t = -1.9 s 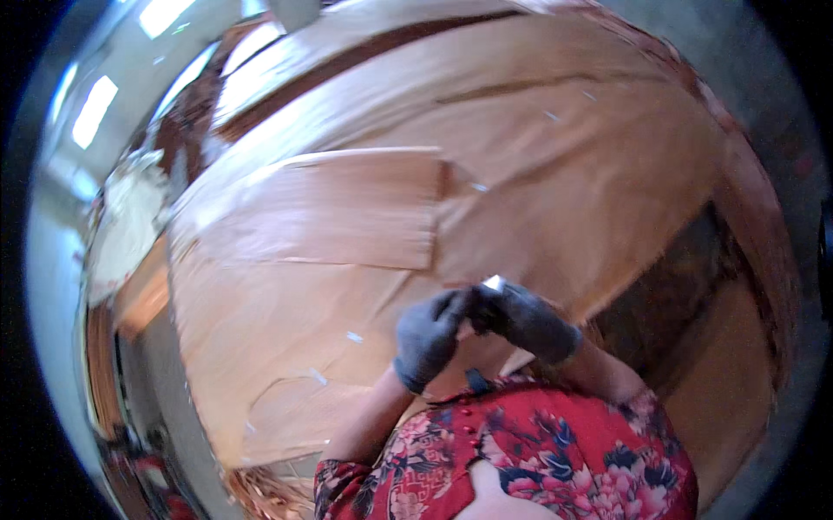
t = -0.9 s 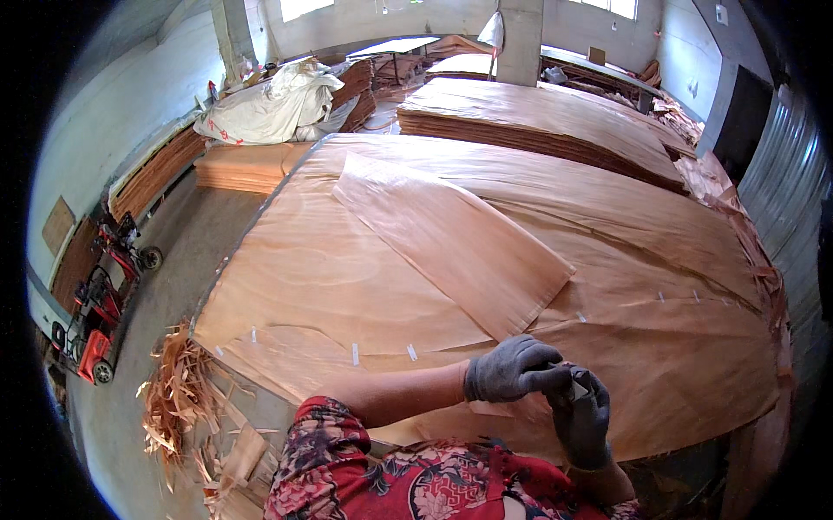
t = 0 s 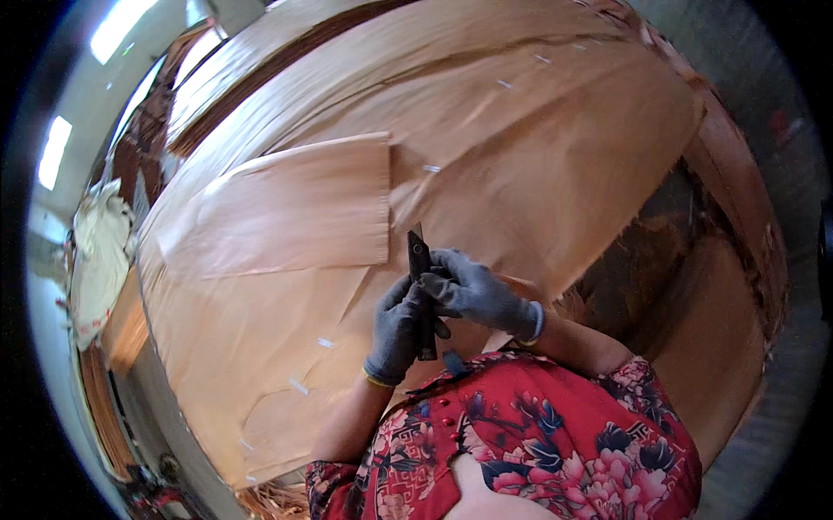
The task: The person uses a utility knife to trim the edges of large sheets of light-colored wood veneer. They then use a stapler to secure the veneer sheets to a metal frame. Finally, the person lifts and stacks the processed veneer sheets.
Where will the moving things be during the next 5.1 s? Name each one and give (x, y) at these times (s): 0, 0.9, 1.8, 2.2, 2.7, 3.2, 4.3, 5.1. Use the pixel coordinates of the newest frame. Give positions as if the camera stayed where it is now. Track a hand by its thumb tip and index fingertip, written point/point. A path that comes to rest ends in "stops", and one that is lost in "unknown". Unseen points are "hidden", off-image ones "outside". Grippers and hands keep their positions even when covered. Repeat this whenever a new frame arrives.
black utility knife: (422, 292) (592, 273) (575, 260) (527, 243) (504, 253) (385, 332) (288, 481) (244, 514)
silver knife blade: (418, 230) hidden (586, 222) (538, 212) (507, 232) hidden (269, 470) (233, 507)
left hand: (418, 281)/(437, 281) (443, 301)/(436, 267) (517, 254)/(496, 214) (529, 266)/(527, 241) (482, 287)/(488, 259) (394, 349)/(384, 326) (304, 489)/(285, 475) (248, 517)/(243, 508)
right hand: (427, 276)/(427, 281) (588, 277)/(597, 271) (581, 247)/(559, 242) (543, 238)/(554, 234) (505, 238)/(497, 249) (368, 334)/(376, 339) (273, 472)/(278, 467) (235, 435)/(228, 430)

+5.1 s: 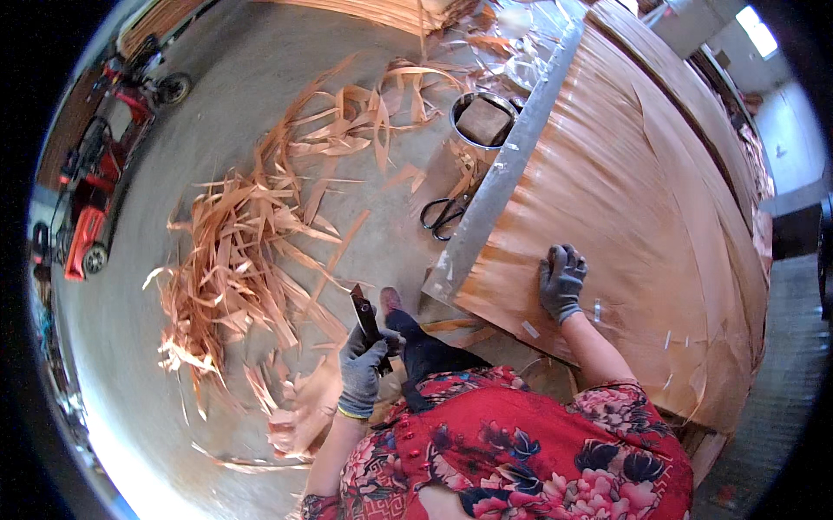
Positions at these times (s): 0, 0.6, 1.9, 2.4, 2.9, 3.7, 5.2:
black utility knife: (368, 326) (310, 228) (387, 78) (401, 44) (373, 2) (362, 4) (357, 17)
silver knife blade: (357, 292) (314, 202) (421, 62) hidden hidden hidden hidden
left hand: (385, 343)/(378, 316) (312, 237)/(323, 225) (390, 83)/(405, 82) (384, 48)/(397, 40) (362, 12)/outside (358, 9)/(364, 26) (356, 19)/(371, 15)
right hand: (547, 262)/(555, 251) (541, 235)/(550, 229) (403, 65)/(410, 72) (413, 33)/(400, 41) outside/(365, 6) outside outside/(360, 6)

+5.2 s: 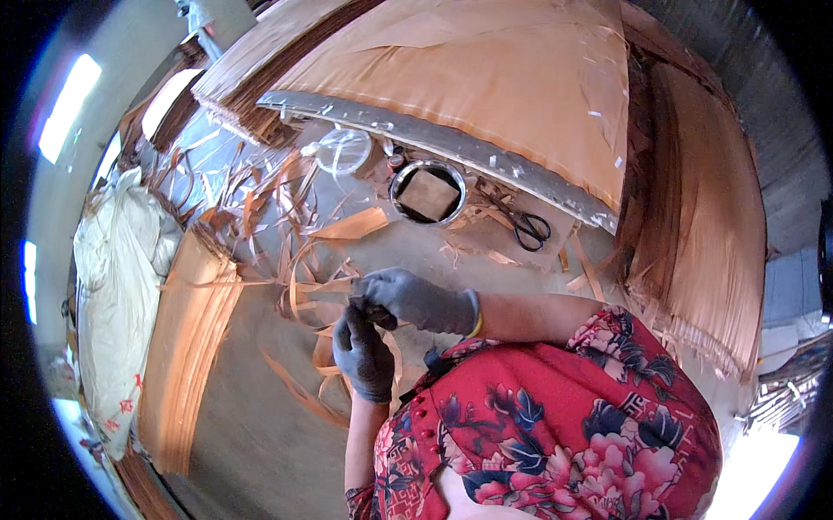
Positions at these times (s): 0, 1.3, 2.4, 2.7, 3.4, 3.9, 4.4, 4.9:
black utility knife: (372, 313) (588, 236) (599, 258) (621, 261) (611, 256) (594, 257) (593, 244) (550, 218)
silver knife blade: hidden hidden (611, 247) (636, 253) (625, 250) (620, 241) (613, 232) (550, 191)
left hand: (363, 318)/(352, 300) (508, 235)/(503, 189) (540, 159)/(536, 133) (543, 157)/(538, 131) (540, 155)/(536, 131) (546, 157)/(543, 132) (542, 157)/(534, 132) (548, 202)/(558, 215)
right hand: (358, 291)/(361, 309) (588, 233)/(580, 226) (594, 255)/(595, 259) (610, 255)/(615, 256) (601, 259)/(607, 260) (588, 262)/(591, 265) (591, 240)/(590, 240) (554, 226)/(555, 237)

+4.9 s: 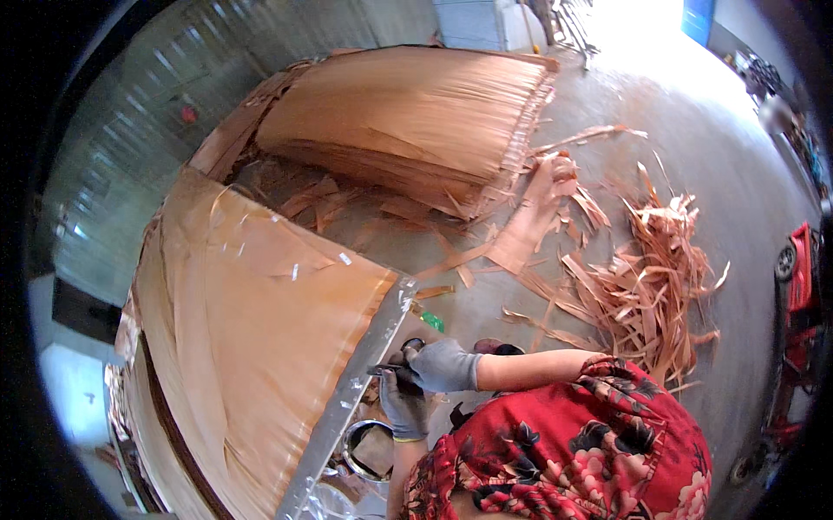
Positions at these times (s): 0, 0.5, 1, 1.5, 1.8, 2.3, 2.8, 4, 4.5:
black utility knife: (401, 372) (395, 384) (379, 381) (390, 381) (393, 385) (395, 404) (407, 408) (388, 416) (388, 439)
silver knife blade: (374, 370) (365, 365) (360, 372) (371, 369) (379, 357) (395, 333) (383, 352) (379, 374) (384, 396)
left hand: (384, 372)/(397, 356) (398, 378)/(377, 362) (392, 379)/(357, 367) (420, 382)/(389, 364) (401, 384)/(381, 362) (387, 392)/(399, 386) (402, 393)/(413, 384) (370, 402)/(385, 386) (380, 422)/(403, 418)
right hand: (409, 373)/(420, 368) (377, 373)/(391, 368) (374, 373)/(380, 385) (381, 376)/(383, 370) (399, 366)/(385, 362) (384, 347)/(389, 337) (375, 335)/(379, 337) (383, 372)/(384, 377) (390, 397)/(392, 398)

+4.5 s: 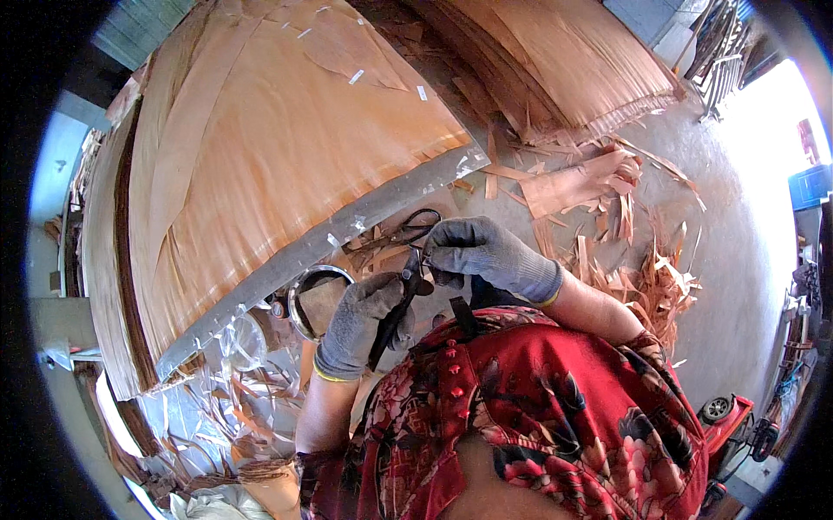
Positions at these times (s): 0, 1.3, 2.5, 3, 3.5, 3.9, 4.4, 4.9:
black utility knife: (396, 308) (396, 323) (411, 286) (407, 262) (400, 288) (418, 297) (445, 301) (435, 289)
silver knife blade: (423, 255) (423, 277) hidden (436, 231) (418, 234) (444, 245) (449, 245) (441, 239)
left hand: (403, 284)/(424, 291) (403, 294)/(415, 323) (420, 262)/(436, 255) (415, 236)/(412, 232) (394, 268)/(413, 256) (422, 283)/(427, 271) (461, 289)/(471, 260) (453, 286)/(459, 247)
right hand: (433, 259)/(428, 262) (430, 279)/(434, 291) (427, 252)/(417, 260) (446, 239)/(432, 233) (439, 210)/(409, 214) (459, 215)/(434, 220) (457, 243)/(435, 242) (453, 230)/(444, 231)

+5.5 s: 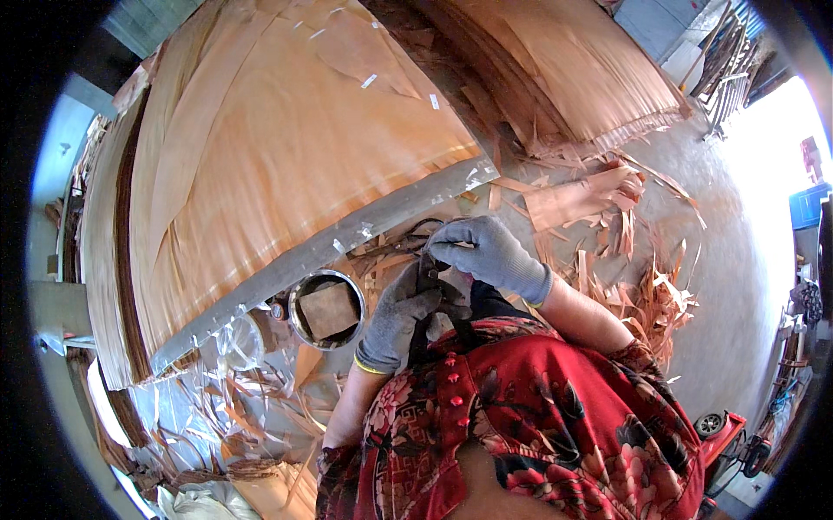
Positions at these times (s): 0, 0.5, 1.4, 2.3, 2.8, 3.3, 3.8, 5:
black utility knife: (423, 302) (405, 304) (429, 328) (525, 176) (563, 106) (525, 22) outside hidden
silver knife blade: (450, 244) (442, 240) hidden hidden (560, 86) (517, 12) outside hidden
left hand: (443, 292)/(446, 261) (421, 289)/(424, 261) (444, 310)/(449, 296) (537, 196)/(535, 202) (565, 115)/(561, 114) (475, 57)/(466, 53) (329, 13)/(302, 11) (233, 51)/(202, 50)
right hand: (436, 252)/(434, 247) (432, 247)/(427, 238) (448, 296)/(451, 289) (536, 169)/(537, 167) (558, 92)/(561, 99) (517, 16)/(514, 19) outside outside

